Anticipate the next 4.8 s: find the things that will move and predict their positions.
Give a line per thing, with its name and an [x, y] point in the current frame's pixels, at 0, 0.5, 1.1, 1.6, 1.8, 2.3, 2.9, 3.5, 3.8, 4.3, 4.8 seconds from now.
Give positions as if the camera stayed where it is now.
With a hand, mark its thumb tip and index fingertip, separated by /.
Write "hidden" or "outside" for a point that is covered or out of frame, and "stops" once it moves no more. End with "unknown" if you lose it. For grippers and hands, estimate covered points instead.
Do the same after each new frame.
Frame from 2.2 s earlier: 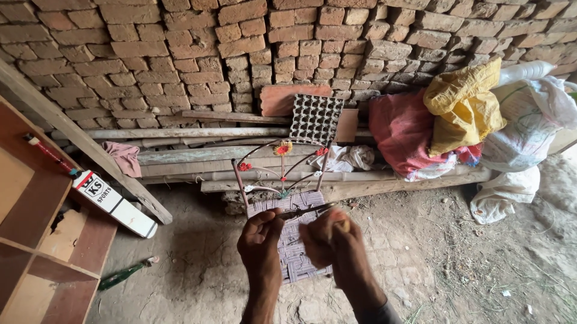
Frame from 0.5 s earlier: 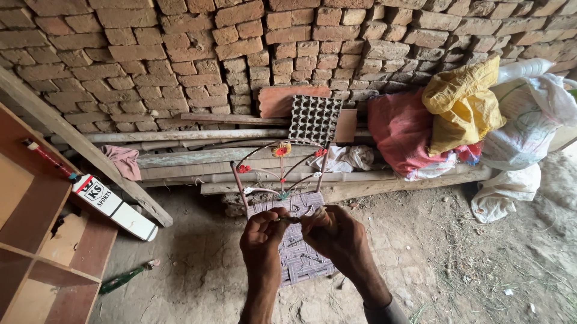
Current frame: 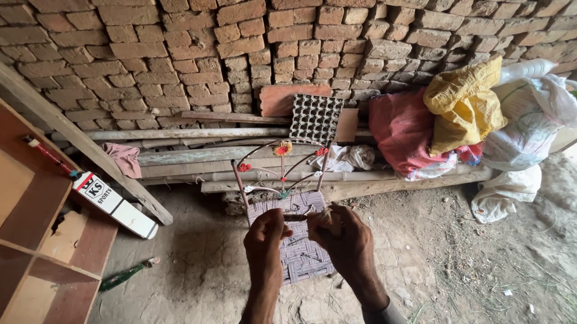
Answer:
reddish-brown piece of sandpaper: [322, 222] [323, 223] [322, 224] [326, 224] [326, 222] [327, 225] [328, 223] [306, 235] [332, 215] [304, 237] [338, 223]
left hand: [279, 216]/[283, 214] [283, 221]/[283, 212] [282, 219]/[284, 220] [288, 226]/[290, 225] [287, 222]/[279, 206] [292, 223]/[291, 218] [289, 222]/[289, 214] [282, 222]/[282, 216] [282, 224]/[283, 217] [279, 224]/[279, 216] [277, 227]/[278, 217]
right hand: [314, 228]/[331, 208] [315, 230]/[332, 210] [313, 234]/[329, 213] [316, 231]/[333, 214] [315, 231]/[333, 211] [316, 233]/[333, 214] [318, 231]/[335, 211] [294, 238]/[298, 217] [326, 220]/[334, 197] [301, 242]/[298, 226] [336, 221]/[338, 205]

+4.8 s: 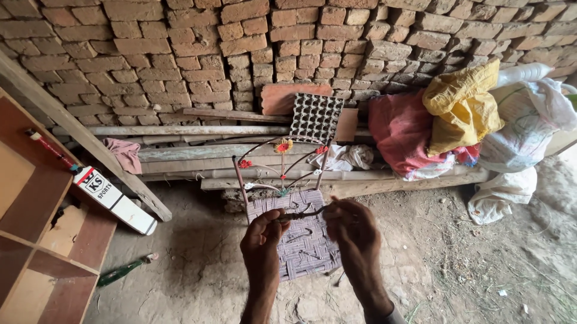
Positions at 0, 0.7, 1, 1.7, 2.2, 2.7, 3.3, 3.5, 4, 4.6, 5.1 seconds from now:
metal hook with thick bolt end: [305, 214] [285, 222] [268, 230] [200, 266] [107, 287] [65, 285] [43, 218] [31, 189] outside outside outside
reddish-brown piece of sandpaper: [337, 219] [325, 227] [295, 242] [228, 261] [146, 288] [101, 281] [72, 207] [59, 176] [10, 139] outside outside
left hand: [278, 223]/[278, 213] [245, 235]/[244, 225] [233, 247]/[229, 237] [171, 291]/[165, 280] [69, 322]/[65, 310] [35, 321]/[34, 311] [24, 251]/[18, 246] [15, 221]/[6, 218] outside outside outside
right hand: [336, 217]/[338, 201] [332, 214]/[327, 219] [293, 227]/[291, 223] [235, 254]/[223, 243] [145, 267]/[138, 264] [99, 257]/[90, 258] [67, 191]/[60, 192] [55, 162]/[47, 161] [4, 125]/outside outside outside

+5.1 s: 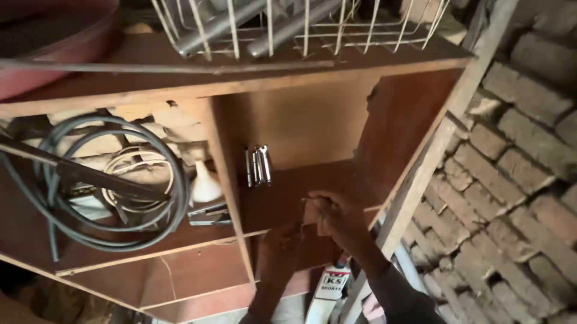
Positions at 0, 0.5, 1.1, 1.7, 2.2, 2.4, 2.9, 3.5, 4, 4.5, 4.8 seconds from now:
metal hook with thick bolt end: [302, 216] [282, 188] [270, 170] [258, 153] [260, 157] [258, 159] [257, 158] [255, 156] [255, 157] [256, 158] [259, 155]
reddish-brown piece of sandpaper: [316, 214] [294, 207] [281, 193] [268, 178] [269, 183] [267, 184] [266, 187] [264, 185] [263, 184] [265, 184] [271, 182]
left hand: [300, 233]/[297, 225] [278, 207]/[284, 201] [270, 187]/[270, 182] [257, 176]/[255, 161] [266, 176]/[258, 160] [256, 181]/[255, 160] [256, 180]/[255, 158] [256, 172]/[249, 157] [255, 177]/[251, 159] [256, 176]/[249, 160] [254, 180]/[246, 164]
right hand: [318, 201]/[311, 196] [285, 197]/[283, 190] [269, 180]/[268, 179] [262, 162]/[260, 169] [259, 168]/[258, 170] [258, 170]/[255, 172] [257, 169]/[253, 166] [255, 168]/[254, 167] [256, 167]/[254, 171] [259, 168]/[258, 171] [266, 169]/[266, 171]

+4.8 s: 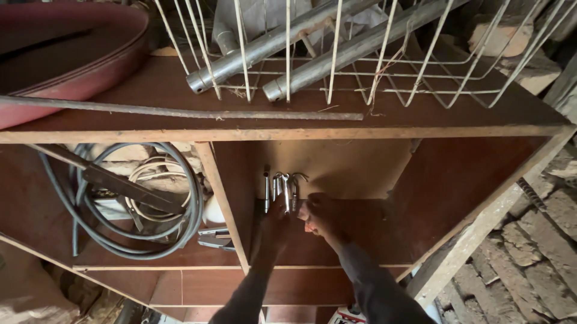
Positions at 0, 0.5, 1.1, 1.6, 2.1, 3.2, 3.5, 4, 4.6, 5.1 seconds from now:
reddish-brown piece of sandpaper: [307, 219] [331, 240] [352, 259] [401, 318] outside hidden hidden hidden hidden hidden
left hand: [288, 213]/[283, 193] [290, 252]/[281, 233] [303, 269]/[282, 235] [342, 294]/[336, 251] outside/[400, 315] unknown
right hand: [303, 202]/[304, 205] [333, 228]/[333, 221] [360, 251]/[362, 241] [406, 312]/[411, 295] outside unknown

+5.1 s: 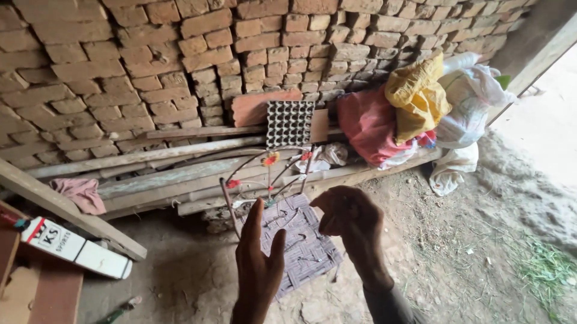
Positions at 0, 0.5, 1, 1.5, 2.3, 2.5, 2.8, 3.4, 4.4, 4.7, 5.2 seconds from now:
reddish-brown piece of sandpaper: [327, 211] [342, 212] [337, 232] [337, 224] [318, 235] [317, 235] [315, 232] [321, 230] [313, 204] [324, 197] [328, 193]
thin dark metal hook: [293, 241] [293, 241] [293, 241] [293, 241] [293, 241] [293, 241] [297, 242] [304, 244] [304, 227] [314, 216] [311, 212]
left hand: [282, 230]/[259, 200] [299, 226]/[277, 198] [301, 243]/[284, 218] [305, 247]/[290, 230] [294, 259]/[291, 254] [295, 256]/[293, 253] [291, 253]/[290, 253] [296, 257]/[296, 257] [296, 247]/[291, 246] [307, 231]/[305, 227] [302, 229]/[300, 224]
right hand: [335, 199]/[330, 192] [349, 201]/[344, 196] [343, 223]/[339, 219] [340, 213]/[334, 214] [319, 229]/[319, 227] [317, 228]/[316, 228] [316, 225]/[314, 226] [322, 223]/[321, 224] [311, 193]/[310, 191] [322, 189]/[323, 180] [323, 186]/[320, 176]

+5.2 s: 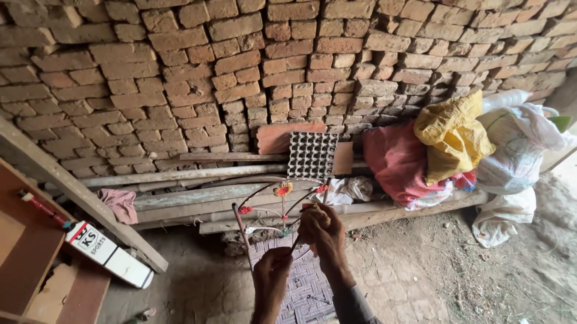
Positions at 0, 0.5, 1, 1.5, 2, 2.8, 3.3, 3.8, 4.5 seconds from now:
reddish-brown piece of sandpaper: [313, 223] [313, 227] [302, 229] [296, 240] [290, 234] [289, 236] [293, 239] [296, 239] [306, 235]
thin dark metal hook: [296, 241] [287, 231] [287, 238] [281, 238] [289, 238] [287, 246] [288, 245] [285, 237] [294, 250]
left hand: [290, 258]/[289, 252] [279, 257]/[284, 252] [283, 258]/[290, 257] [288, 262]/[288, 259] [288, 264]/[291, 255] [292, 267]/[295, 261] [289, 265]/[294, 256] [285, 265]/[293, 258] [295, 271]/[294, 266]
right hand: [307, 215]/[307, 205] [315, 209]/[307, 206] [298, 219]/[294, 211] [295, 223]/[289, 227] [310, 216]/[295, 217] [291, 227]/[288, 214] [298, 222]/[292, 213] [302, 226]/[298, 215] [314, 221]/[309, 211]

